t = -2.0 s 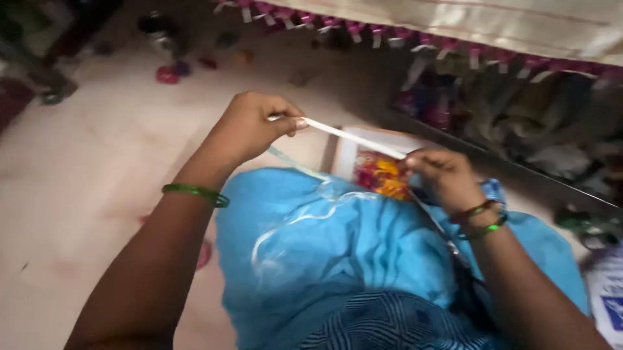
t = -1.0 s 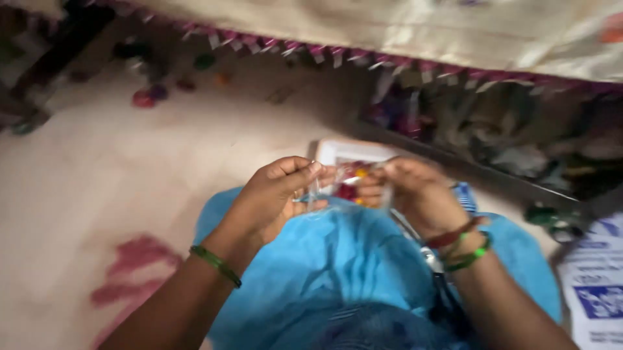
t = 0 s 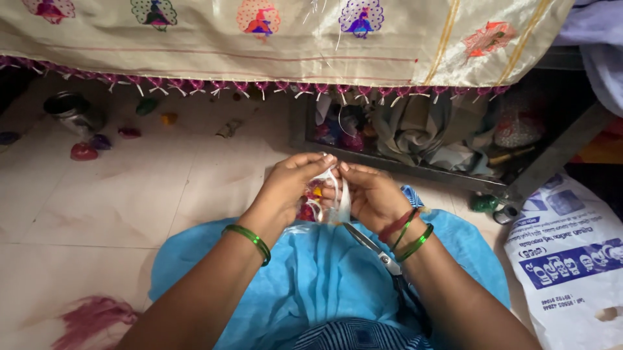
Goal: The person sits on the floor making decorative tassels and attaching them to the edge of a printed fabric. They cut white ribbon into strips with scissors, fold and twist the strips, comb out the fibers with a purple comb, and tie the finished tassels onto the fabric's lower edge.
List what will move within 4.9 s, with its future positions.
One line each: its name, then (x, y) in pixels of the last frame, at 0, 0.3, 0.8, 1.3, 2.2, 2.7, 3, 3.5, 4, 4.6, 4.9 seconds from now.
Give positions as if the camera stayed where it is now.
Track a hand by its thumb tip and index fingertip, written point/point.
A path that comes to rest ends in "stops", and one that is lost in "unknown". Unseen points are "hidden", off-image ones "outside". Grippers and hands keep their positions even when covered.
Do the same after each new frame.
white ribbon (thread bundle): (333, 185) (325, 186) (356, 146) (339, 208) (460, 276) (404, 245) (409, 274) (336, 269) (253, 261) (279, 257) (276, 259)
left hand: (329, 158)/(332, 161) (322, 168)/(323, 173) (294, 196)/(301, 197) (141, 248)/(136, 219) (402, 251)/(397, 251) (349, 233)/(353, 219) (334, 271)/(331, 268) (292, 263)/(289, 258) (319, 263)/(322, 236) (405, 280)/(408, 271) (399, 273)/(400, 266)
right hand: (346, 167)/(335, 168) (341, 174)/(334, 184) (421, 114)/(416, 126) (412, 168)/(408, 179) (533, 288)/(530, 282) (476, 276)/(470, 283) (524, 286)/(514, 292) (378, 287)/(372, 285) (381, 264)/(376, 270) (407, 276)/(402, 278) (403, 272)/(400, 273)

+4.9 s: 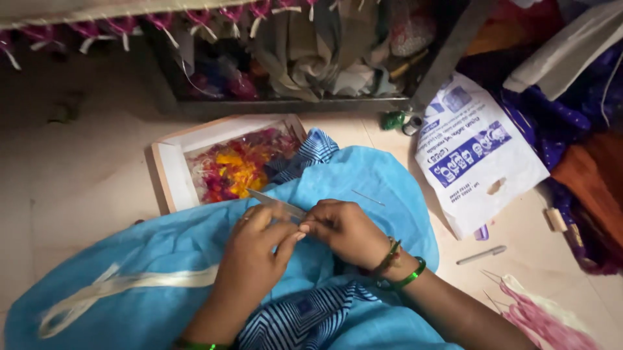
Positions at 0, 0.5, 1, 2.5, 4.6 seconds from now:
white ribbon (thread bundle): (136, 281) (123, 292) (121, 292) (110, 292) (77, 328)
black-handled scissors: (287, 208) (287, 208) (287, 208) (339, 234) (296, 256)
left hand: (299, 236)/(298, 229) (300, 223)/(300, 214) (291, 211)/(288, 210) (266, 191)/(266, 194) (317, 273)/(330, 250)
right hand: (305, 229)/(304, 230) (307, 215)/(306, 223) (336, 211)/(334, 207) (369, 287)/(372, 271) (379, 178)/(380, 178)

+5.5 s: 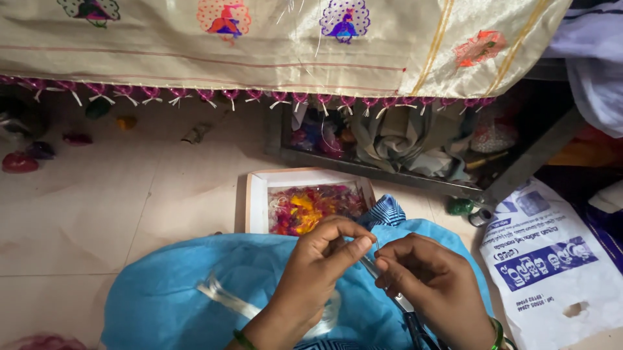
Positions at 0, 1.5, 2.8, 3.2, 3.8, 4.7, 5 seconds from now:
white ribbon (thread bundle): (243, 307) (249, 310) (334, 163) (359, 200) (347, 205) (480, 188) (465, 226)
sewing needle: (377, 248) (378, 248) (363, 148) (402, 183) (374, 180) (438, 205) (461, 213)
left hand: (365, 244)/(367, 240) (373, 262)/(374, 257) (338, 108)/(350, 117) (343, 159)/(371, 165) (349, 180)/(365, 188) (337, 227)/(343, 227) (449, 219)/(451, 200)
right hand: (386, 267)/(381, 260) (382, 249)/(377, 249) (368, 194)/(371, 176) (389, 187)/(391, 175) (381, 180)/(378, 175) (580, 122)/(584, 124) (480, 210)/(481, 202)

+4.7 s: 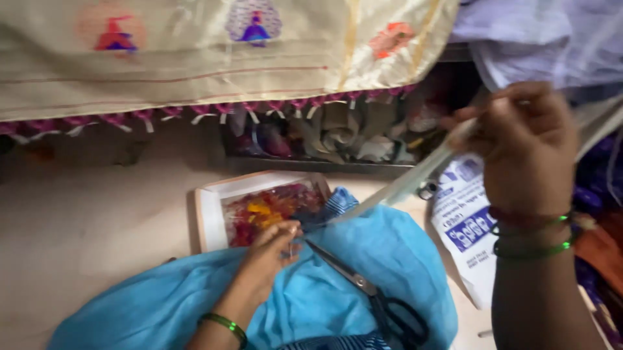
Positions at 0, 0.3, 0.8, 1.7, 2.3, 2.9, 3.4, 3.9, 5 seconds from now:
white ribbon (thread bundle): (419, 173) (410, 211) (417, 225) (412, 241) (405, 258) (379, 264) (374, 265) (378, 263) (333, 235)
sewing needle: (385, 194) (407, 199) hidden hidden (336, 245) (318, 254) (309, 254) hidden hidden
purple comb: (502, 305) (502, 305) (502, 305) (474, 250) (475, 227) (473, 225) (412, 239) (401, 244) hidden
left hand: (294, 228)/(300, 227) (395, 206)/(395, 188) (383, 196)/(388, 192) (366, 243)/(369, 244) (355, 268)/(356, 271) (320, 270)/(321, 274) (314, 270)/(316, 274) (314, 272)/(316, 276) (321, 224)/(319, 220)
right hand: (493, 103)/(497, 104) (421, 195)/(421, 187) (457, 262)/(445, 260) (470, 263)/(474, 267) (471, 250)/(475, 255) (468, 254)/(473, 247) (444, 269)/(444, 261) (445, 277)/(444, 263) (396, 273)/(386, 243)

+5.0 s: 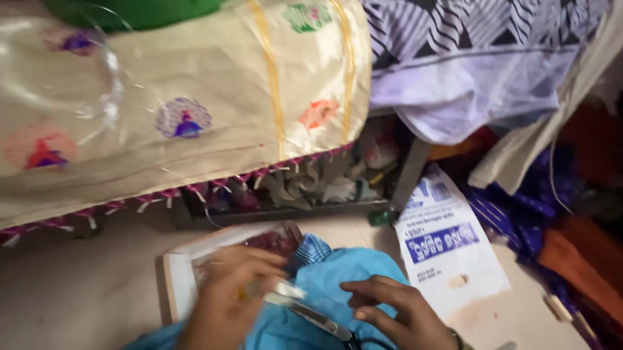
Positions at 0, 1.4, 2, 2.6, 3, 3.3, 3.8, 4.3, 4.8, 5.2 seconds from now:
white ribbon (thread bundle): (287, 291) (377, 54) (388, 45) (426, 170) (357, 199) (382, 195) (338, 198) (345, 199) (345, 198) (347, 184)
cream peacock-print fabric: (185, 107) (185, 107) (185, 107) (185, 107) (185, 107) (185, 107) (199, 100) (203, 92) (209, 90) (203, 98)
right hand: (356, 317)/(345, 286) outside outside (423, 132)/(412, 138) (391, 144)/(386, 147) (478, 110)/(473, 111) (354, 185)/(347, 180) (353, 185)/(354, 169) (357, 183)/(348, 168) (372, 161)/(370, 154)

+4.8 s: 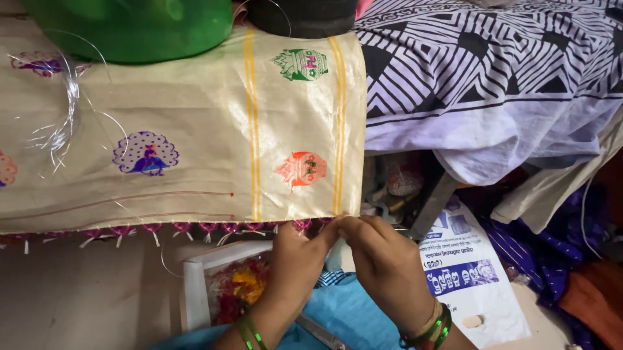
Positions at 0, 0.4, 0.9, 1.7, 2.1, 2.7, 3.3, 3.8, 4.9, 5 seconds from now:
white ribbon (thread bundle): (335, 255) (338, 240) (349, 243) (449, 221) (355, 292) (329, 234) (335, 255) (350, 259) (355, 263) (355, 266)
cream peacock-print fabric: (183, 138) (187, 139) (202, 133) (189, 137) (187, 142) (167, 139) (167, 140) (172, 141) (171, 135) (174, 135)
left hand: (341, 218)/(335, 208) (334, 213)/(344, 218) (340, 209)/(360, 218) (342, 219)/(348, 223) (324, 239)/(333, 229) (326, 230)/(337, 227) (338, 217)/(349, 227) (340, 214)/(348, 217) (332, 227)/(340, 224) (333, 230)/(333, 221)
right hand: (352, 237)/(341, 222) (370, 216)/(367, 208) (385, 209)/(383, 202) (589, 255)/(554, 241) (381, 344)/(371, 348) (347, 219)/(333, 215) (342, 245)/(327, 254) (357, 267)/(346, 286) (376, 279)/(359, 298) (369, 287)/(361, 309)

